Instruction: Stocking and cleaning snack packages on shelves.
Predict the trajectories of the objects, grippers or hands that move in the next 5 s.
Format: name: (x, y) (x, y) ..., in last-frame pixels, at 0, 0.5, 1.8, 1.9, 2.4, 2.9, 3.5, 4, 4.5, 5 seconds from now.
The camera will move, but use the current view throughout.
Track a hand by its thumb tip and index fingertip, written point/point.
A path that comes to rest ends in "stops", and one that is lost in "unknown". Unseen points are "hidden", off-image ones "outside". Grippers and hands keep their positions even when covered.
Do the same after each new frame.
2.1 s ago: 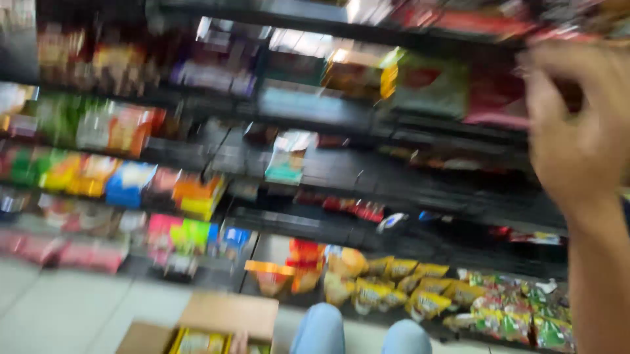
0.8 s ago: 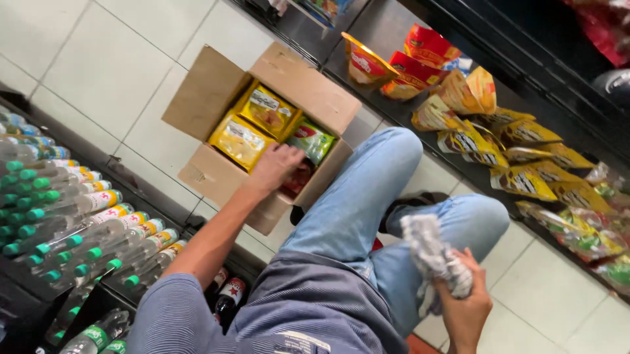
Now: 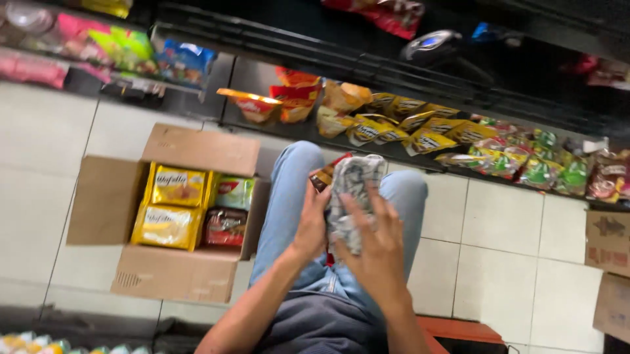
red chocolate wafer packet: (330, 177) hidden (329, 181) (328, 190) (333, 204) (341, 184) (342, 216) (337, 195) (334, 188) (320, 190)
checkered cloth: (354, 200) (360, 209) (346, 230) (360, 224) (361, 235) (351, 242) (374, 221) (355, 212) (342, 223) (351, 222)
left hand: (325, 187)/(328, 169) (336, 199)/(357, 190) (301, 169)/(333, 166) (300, 170)/(332, 168) (323, 178)/(336, 173) (333, 184)/(351, 184) (337, 201)/(358, 203) (317, 187)/(353, 192) (305, 177)/(341, 190) (310, 177)/(330, 171)
right hand: (332, 238)/(347, 196) (340, 228)/(343, 201) (352, 249)/(342, 228) (368, 237)/(360, 217) (365, 232)/(363, 205) (347, 262)/(333, 242) (375, 211)/(378, 184) (341, 231)/(338, 206) (335, 246)/(325, 229) (352, 238)/(341, 221)

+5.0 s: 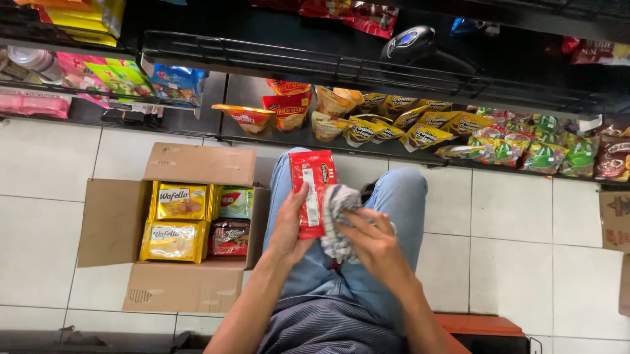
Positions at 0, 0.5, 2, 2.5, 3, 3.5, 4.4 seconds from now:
red chocolate wafer packet: (314, 195) (321, 197) (333, 221) (311, 197) (313, 176) (304, 163) (290, 197)
checkered cloth: (345, 222) (349, 225) (388, 207) (402, 256) stops
black barcode scanner: (415, 47) (415, 47) (415, 47) (415, 47) (426, 39) (399, 191) (441, 31)
left hand: (304, 183)/(323, 176) (309, 188)/(327, 184) (309, 193)/(351, 194) (293, 188)/(307, 171) (301, 190)/(291, 170) (298, 178)/(287, 163) (268, 174)/(299, 157)
right hand: (350, 240)/(338, 224) (349, 248)/(334, 232) (405, 200)/(418, 180) (398, 227)/(397, 193) (431, 61)/(438, 39) (387, 206)/(385, 194) (440, 60)/(460, 19)

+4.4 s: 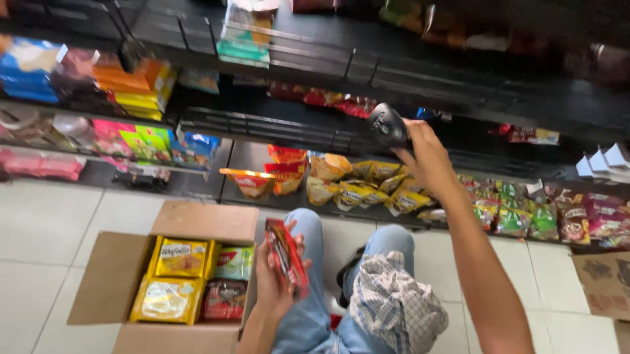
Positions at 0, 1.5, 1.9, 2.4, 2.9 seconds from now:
red chocolate wafer packet: (286, 259) outside hidden hidden hidden
black barcode scanner: (393, 130) (379, 103) stops

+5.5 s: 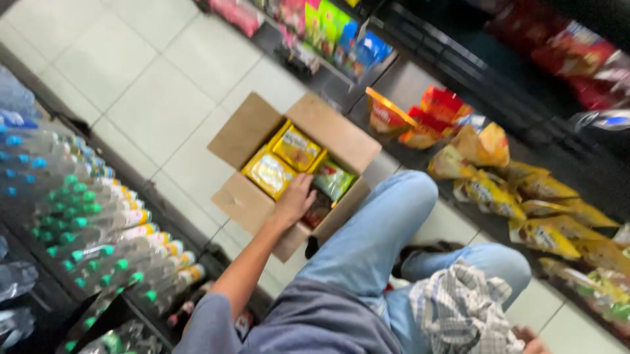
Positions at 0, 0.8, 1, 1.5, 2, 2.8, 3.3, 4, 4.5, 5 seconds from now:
red chocolate wafer packet: (317, 209) (309, 212) (304, 205) (325, 184) (400, 223) (428, 250) (450, 222) (433, 217) (428, 215) (413, 214)
checkered cloth: (463, 310) (428, 313) (439, 305) (448, 304) (427, 267) (440, 257) (416, 248) (414, 273) (420, 271) (398, 269)
left hand: (315, 193)/(311, 177) (303, 205)/(309, 198) (304, 202)/(305, 192) (323, 173)/(324, 164) (392, 199)/(396, 195) (421, 222)/(444, 228) (413, 204)/(440, 211) (418, 205)/(431, 193) (412, 201)/(423, 186) (413, 199)/(419, 200)
right hand: (534, 341)/(524, 332) (427, 314)/(448, 304) (447, 301)/(477, 295) (458, 303)/(475, 296) (446, 275)/(466, 258) (455, 253)/(479, 236) (422, 256)/(439, 237) (416, 281)/(427, 253) (430, 278)/(440, 251) (416, 282)/(425, 260)

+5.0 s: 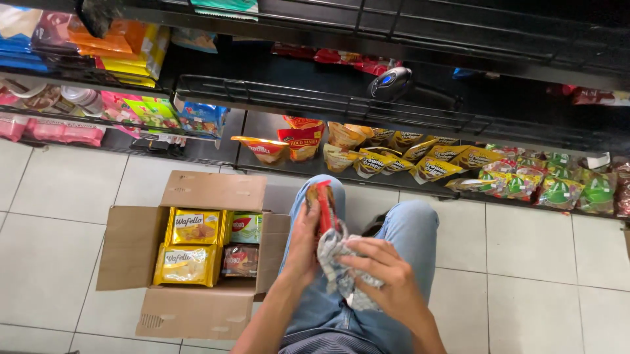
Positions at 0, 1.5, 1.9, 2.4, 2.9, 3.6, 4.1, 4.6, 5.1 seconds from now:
red chocolate wafer packet: (324, 216) (337, 244) (322, 216) (325, 219) (327, 226) (352, 251) (316, 237) (312, 225) (313, 221)
checkered cloth: (346, 267) (360, 236) (335, 255) (334, 258) (343, 254) (378, 239) (348, 272) (406, 296) (412, 291)
left hand: (314, 205)/(324, 200) (323, 224)/(351, 224) (294, 204)/(333, 198) (292, 204)/(334, 199) (317, 213)/(340, 204) (342, 234)/(354, 227) (296, 219)/(339, 203) (295, 210)/(315, 200) (304, 215)/(300, 206)
right hand: (356, 275)/(346, 253) (357, 247)/(357, 223) (338, 272)/(329, 253) (338, 283)/(323, 264) (349, 273)/(340, 252) (376, 249)/(375, 229) (360, 296)/(347, 272) (405, 313)/(396, 273) (449, 97)/(464, 66)

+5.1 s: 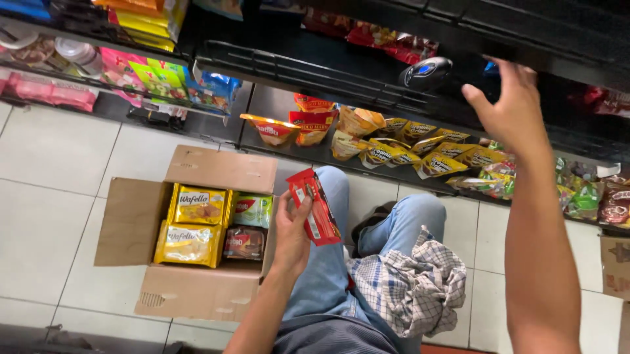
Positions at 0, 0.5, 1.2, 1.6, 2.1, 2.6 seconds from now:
red chocolate wafer packet: (314, 206) (307, 198) (306, 183) (304, 183) (305, 197) (332, 206)
black barcode scanner: (431, 76) (449, 84) (367, 247) (355, 241) (451, 141) (460, 58)
left hand: (306, 199)/(301, 189) (311, 193)/(291, 175) (296, 175)/(293, 165) (294, 177)/(289, 170) (280, 182)/(290, 177) (319, 182)/(342, 166)
right hand: (469, 91)/(488, 60) (456, 112)/(468, 79) (356, 262)/(352, 263) (342, 257)/(340, 254) (440, 164)/(457, 142) (463, 76)/(469, 55)

